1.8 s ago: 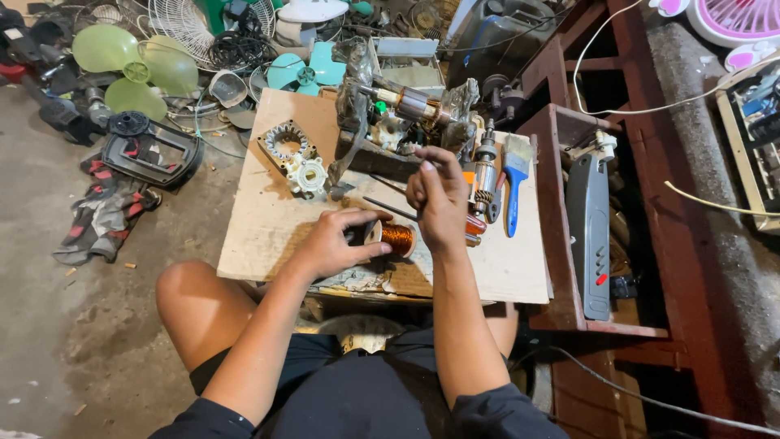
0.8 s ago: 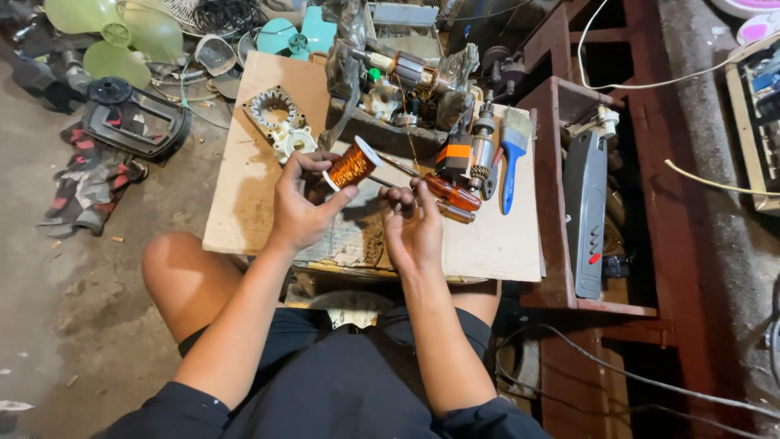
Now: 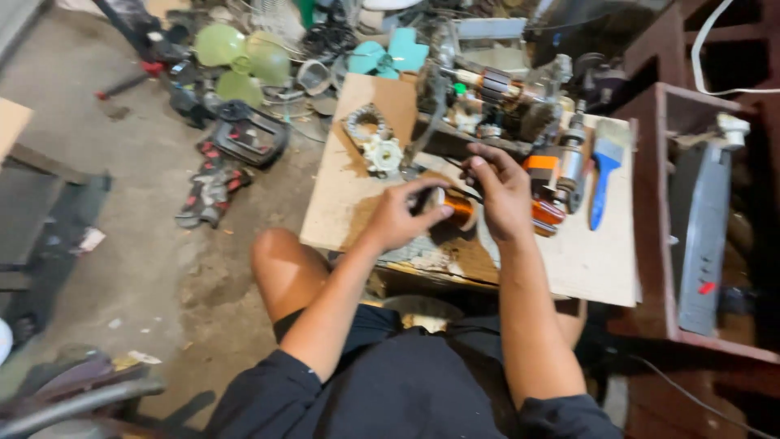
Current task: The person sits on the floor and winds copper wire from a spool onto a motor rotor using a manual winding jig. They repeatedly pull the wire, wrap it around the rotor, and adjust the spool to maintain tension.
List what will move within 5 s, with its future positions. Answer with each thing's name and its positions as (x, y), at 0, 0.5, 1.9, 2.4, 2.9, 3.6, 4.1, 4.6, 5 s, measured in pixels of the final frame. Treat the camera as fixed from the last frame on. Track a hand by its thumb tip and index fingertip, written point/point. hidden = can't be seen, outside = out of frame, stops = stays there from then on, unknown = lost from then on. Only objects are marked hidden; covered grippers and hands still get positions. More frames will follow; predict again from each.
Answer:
white spool of copper wire: (455, 209) (441, 183) (441, 164) (446, 158) (427, 135) (412, 149) (440, 186) (419, 174) (412, 176)
left hand: (450, 209)/(449, 181) (441, 198)/(423, 179) (442, 186)/(419, 168) (461, 170)/(443, 143) (446, 149)/(411, 120) (438, 149)/(414, 126) (459, 198)/(451, 168) (442, 182)/(430, 162) (432, 186)/(428, 170)
right hand: (475, 159)/(475, 145) (464, 160)/(470, 140) (466, 160)/(463, 153) (475, 116)/(479, 93) (468, 141)/(462, 140) (462, 86)/(459, 78) (493, 136)/(488, 122) (465, 151)/(459, 144) (477, 131)/(472, 118)

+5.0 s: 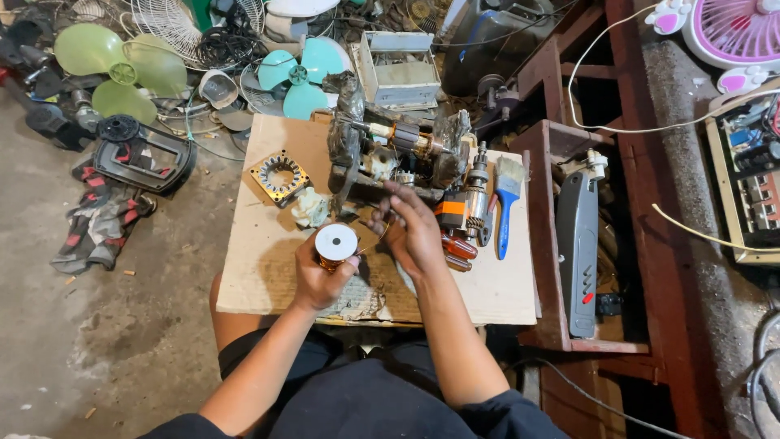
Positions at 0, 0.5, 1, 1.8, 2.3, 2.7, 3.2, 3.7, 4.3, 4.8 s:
white spool of copper wire: (334, 249) (343, 250) (336, 244) (334, 242) (335, 239) (325, 235) (329, 234) (331, 233) (387, 293) (361, 235)
left hand: (355, 259)/(350, 240) (363, 260)/(356, 248) (360, 251)/(354, 244) (357, 248)/(346, 241) (357, 244)/(345, 239) (353, 239)/(341, 232) (352, 233)/(329, 222) (350, 235)/(339, 222) (399, 310)/(383, 286) (375, 244)/(364, 217)
right hand: (394, 199)/(389, 183) (389, 156)/(381, 145) (430, 203)/(420, 193) (393, 210)/(384, 196) (459, 198)/(469, 196) (464, 193)/(446, 171) (387, 253)/(370, 245) (399, 250)/(385, 244) (439, 201)/(434, 192) (441, 240)/(439, 236)

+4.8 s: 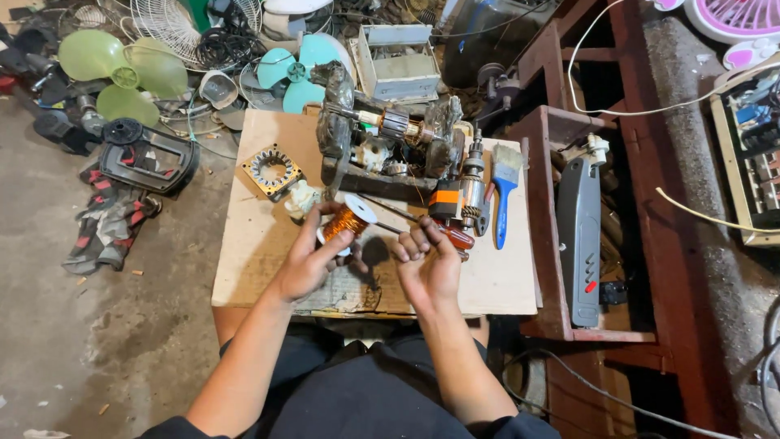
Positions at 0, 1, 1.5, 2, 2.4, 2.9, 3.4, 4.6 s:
white spool of copper wire: (346, 224) (339, 209) (364, 265) (386, 265) (380, 261) (375, 260) (372, 260) (371, 253)
left hand: (359, 232)/(351, 207) (339, 209)/(327, 203) (361, 255)/(356, 259) (386, 256)/(383, 252) (380, 257)/(382, 248) (379, 258)/(375, 243) (388, 257)/(378, 238) (370, 249)/(368, 235)
right hand: (429, 228)/(428, 225) (389, 238)/(376, 239) (391, 186)/(381, 178) (413, 161)/(401, 154) (408, 163)/(401, 154) (407, 158)/(400, 153) (402, 157)/(398, 155) (411, 144)/(408, 145)

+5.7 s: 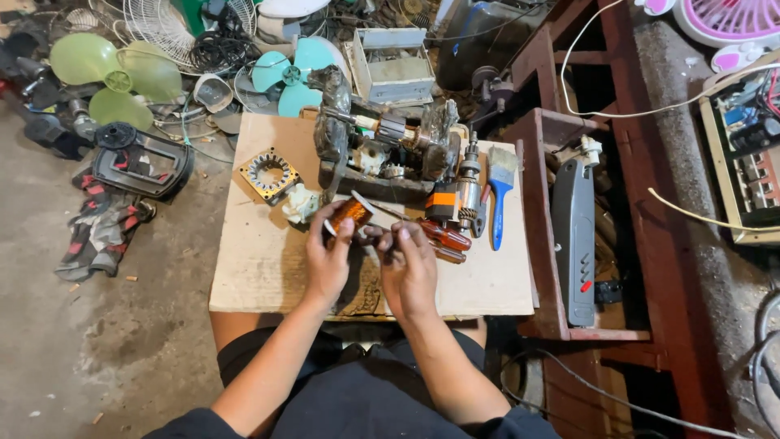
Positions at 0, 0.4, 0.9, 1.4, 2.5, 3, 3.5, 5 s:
white spool of copper wire: (349, 216) (355, 264) (381, 264) (359, 252) (356, 255) (358, 236) (327, 216) (350, 247)
left hand: (350, 217)/(345, 202) (349, 267)/(355, 245) (380, 274)/(379, 250) (345, 256)/(358, 238) (352, 261)/(355, 235) (369, 252)/(347, 231) (335, 227)/(305, 214) (348, 255)/(345, 224)
right hand: (406, 231)/(397, 227) (379, 236)/(371, 237) (401, 235)/(394, 239) (400, 198)/(391, 194) (385, 200)/(379, 196) (384, 191)/(379, 182) (354, 210)/(349, 196) (361, 172)/(349, 164)

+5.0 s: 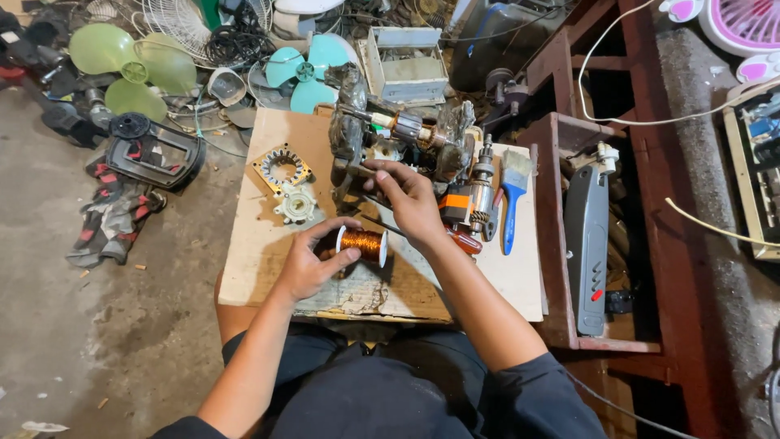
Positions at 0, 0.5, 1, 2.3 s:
white spool of copper wire: (362, 245) (373, 270) (340, 221) (364, 242)
left hand: (361, 254)/(358, 222) (372, 278)/(378, 247) (357, 230)/(324, 221) (363, 250)/(357, 222)
right hand: (377, 171)/(365, 162) (418, 157)/(406, 150) (395, 192)/(385, 174) (403, 201)/(397, 192)

